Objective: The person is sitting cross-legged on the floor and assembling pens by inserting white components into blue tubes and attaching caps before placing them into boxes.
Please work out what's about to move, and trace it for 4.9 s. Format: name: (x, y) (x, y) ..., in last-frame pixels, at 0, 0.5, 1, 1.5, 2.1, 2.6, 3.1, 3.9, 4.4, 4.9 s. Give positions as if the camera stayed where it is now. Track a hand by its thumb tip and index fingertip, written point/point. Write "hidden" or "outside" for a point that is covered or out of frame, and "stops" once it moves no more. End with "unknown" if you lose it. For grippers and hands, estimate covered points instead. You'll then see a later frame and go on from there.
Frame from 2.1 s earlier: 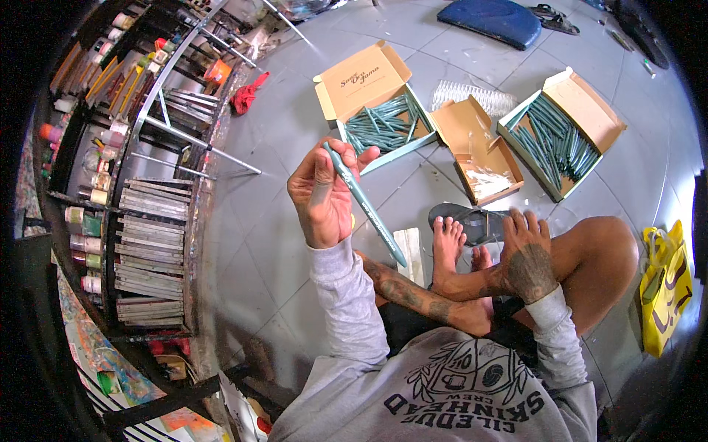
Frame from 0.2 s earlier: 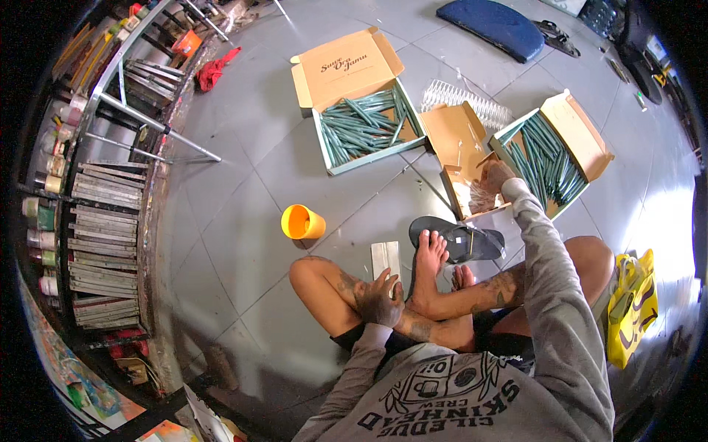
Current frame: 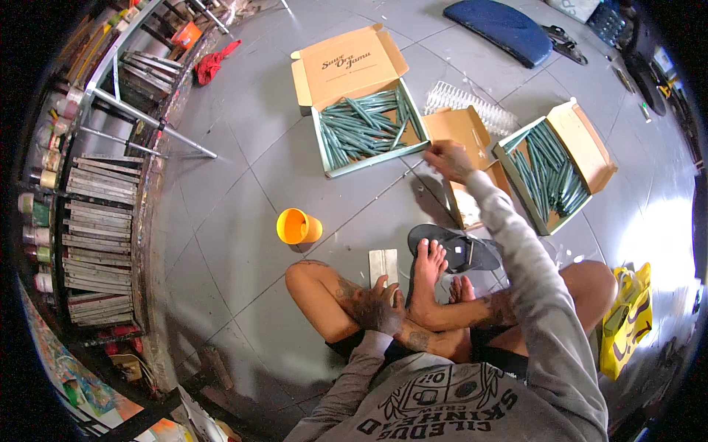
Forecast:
teal pen: hidden (375, 125) (369, 72) (373, 56) (403, 251) (414, 283) hidden hidden hidden hidden
teal pen: hidden hidden hidden hidden hidden hidden hidden hidden (553, 219) (534, 210)
left hand: (399, 293)/(396, 286) (404, 296)/(402, 289) (404, 294)/(401, 288) (402, 293)/(399, 289) (396, 232)/(415, 234) (409, 290)/(424, 286) (358, 131)/(356, 135) (452, 257)/(452, 244) (463, 250)/(474, 244) (506, 228)/(511, 217)
right hand: (427, 156)/(430, 154) (368, 121)/(377, 127) (395, 78)/(393, 88) (391, 76)/(384, 84) (420, 271)/(408, 272) (427, 280)/(430, 270) (549, 181)/(553, 182) (542, 198)/(550, 187) (555, 234)/(559, 226) (537, 220)/(526, 208)

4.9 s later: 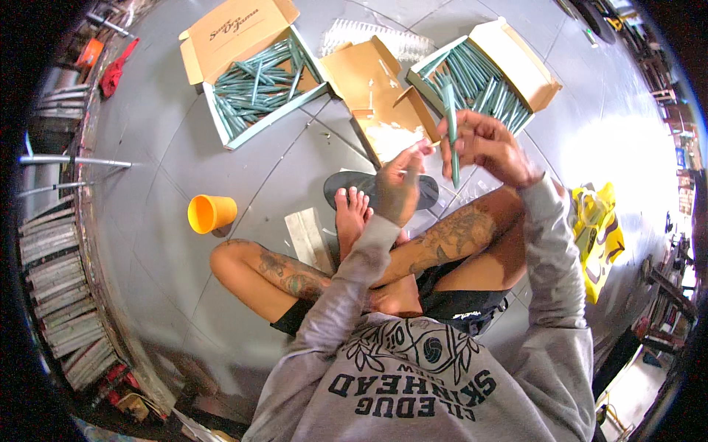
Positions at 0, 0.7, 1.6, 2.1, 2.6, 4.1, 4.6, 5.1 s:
teal pen: (451, 133) (315, 240) (307, 224) (310, 215) (310, 221) (309, 223) (298, 220) (298, 220)
left hand: (425, 159)/(431, 146) (304, 237)/(329, 233) (291, 227)/(290, 227) (325, 240)/(316, 238) (324, 241)/(316, 241) (317, 245)/(307, 244) (337, 230)/(328, 227) (353, 212)/(355, 202)
right hand: (457, 144)/(441, 132) (360, 273)/(365, 269) (296, 192)/(298, 192) (311, 211)/(305, 200) (304, 198)/(305, 190) (319, 169)/(314, 159) (398, 132)/(403, 128) (372, 175)/(368, 181)

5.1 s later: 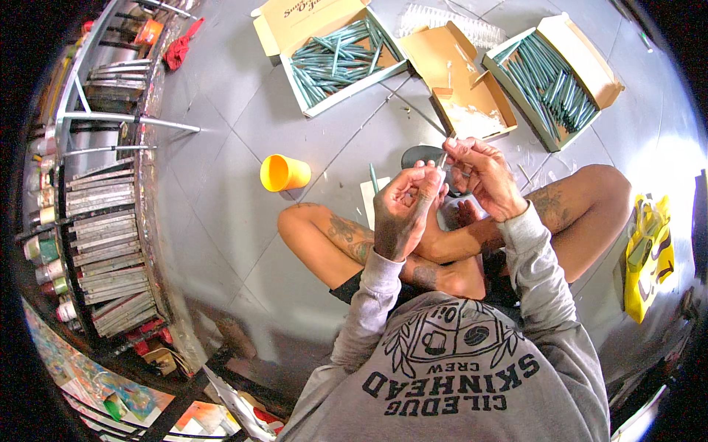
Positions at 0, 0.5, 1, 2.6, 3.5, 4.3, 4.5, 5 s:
clear sticker strip with white lettering: (442, 161) (421, 197) hidden hidden (331, 219) (349, 234) (372, 234) (370, 240)
left hand: (435, 176)/(436, 169) (419, 205)/(413, 207) (387, 212)/(351, 189) (387, 211)/(345, 169) (332, 226)/(327, 213) (381, 275)/(383, 269) (387, 279)/(387, 273) (396, 285)/(392, 273)
right hand: (454, 144)/(449, 150) (430, 178)/(430, 175) (393, 186)/(397, 185) (386, 174)/(390, 169) (385, 233)/(384, 224) (413, 274)/(405, 270) (414, 271)/(411, 265) (420, 292)/(417, 281)

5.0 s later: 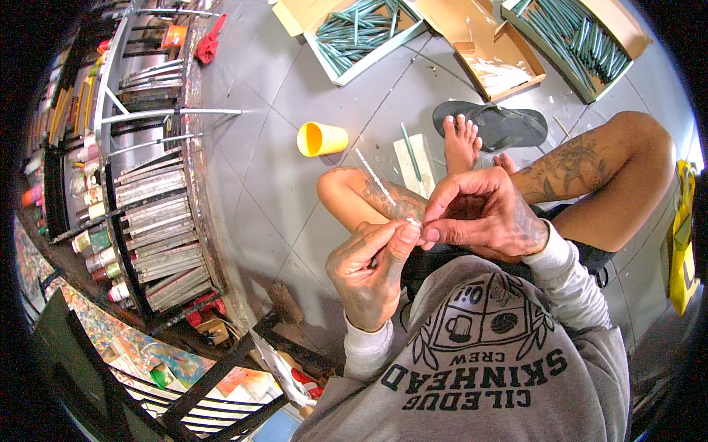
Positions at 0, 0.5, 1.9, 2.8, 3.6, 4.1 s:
clear sticker strip with white lettering: (379, 183) (375, 203) (347, 220) (341, 208) (342, 203) (409, 235)
left hand: (408, 229)/(406, 218) (415, 227)/(407, 213) (403, 232)/(393, 221) (387, 238)/(383, 225) (395, 234)/(385, 222) (404, 234)/(390, 227)
right hand: (432, 236)/(430, 225) (433, 234)/(432, 215) (426, 235)/(424, 229) (421, 237)/(414, 231) (422, 233)/(417, 231) (421, 236)/(413, 236)

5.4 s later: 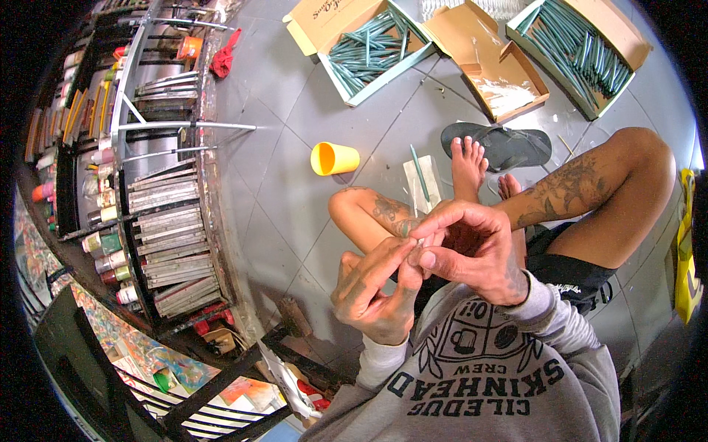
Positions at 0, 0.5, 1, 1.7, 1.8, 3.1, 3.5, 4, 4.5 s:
clear sticker strip with white lettering: (420, 242) (416, 242) (414, 244) (412, 243) (412, 243) (415, 208) (416, 205) (407, 241) (383, 279)
left hand: (418, 255)/(405, 242) (413, 256)/(401, 246) (413, 252)/(401, 243) (408, 253)/(398, 243) (411, 253)/(398, 242) (406, 259)/(398, 245) (402, 262)/(394, 248) (394, 242)/(385, 234) (389, 255)/(384, 240)
right hand: (422, 253)/(416, 234) (423, 251)/(410, 234) (422, 251)/(408, 233) (423, 252)/(408, 235) (421, 251)/(406, 234) (420, 251)/(415, 243) (421, 259)/(422, 246) (433, 258)/(429, 239) (422, 257)/(417, 250)

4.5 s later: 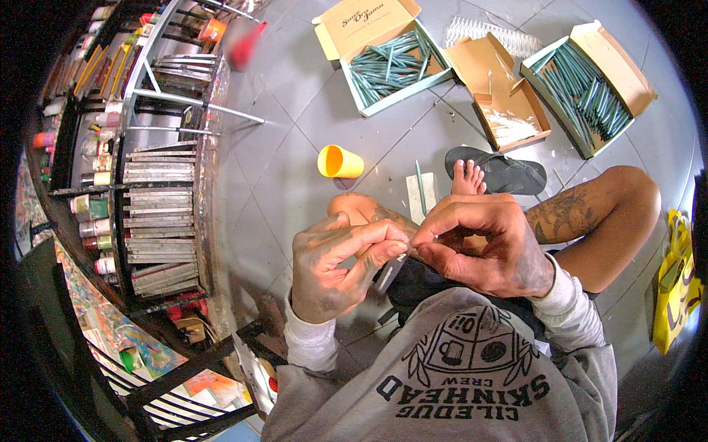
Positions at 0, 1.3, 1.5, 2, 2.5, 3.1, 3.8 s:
clear sticker strip with white lettering: (393, 269) (426, 217) (433, 222) (436, 220) (429, 238) (422, 224) (408, 251)
left hand: (401, 247)/(397, 232) (420, 239)/(414, 224) (427, 237)/(420, 220) (427, 228)/(421, 220) (410, 216)/(418, 217) (408, 218)/(405, 220) (393, 217)/(415, 226)
right hand: (431, 252)/(428, 244) (439, 225)/(435, 216) (439, 227)/(440, 219) (443, 228)/(445, 218) (448, 225)/(435, 196) (442, 229)/(433, 209) (439, 232)/(429, 214)

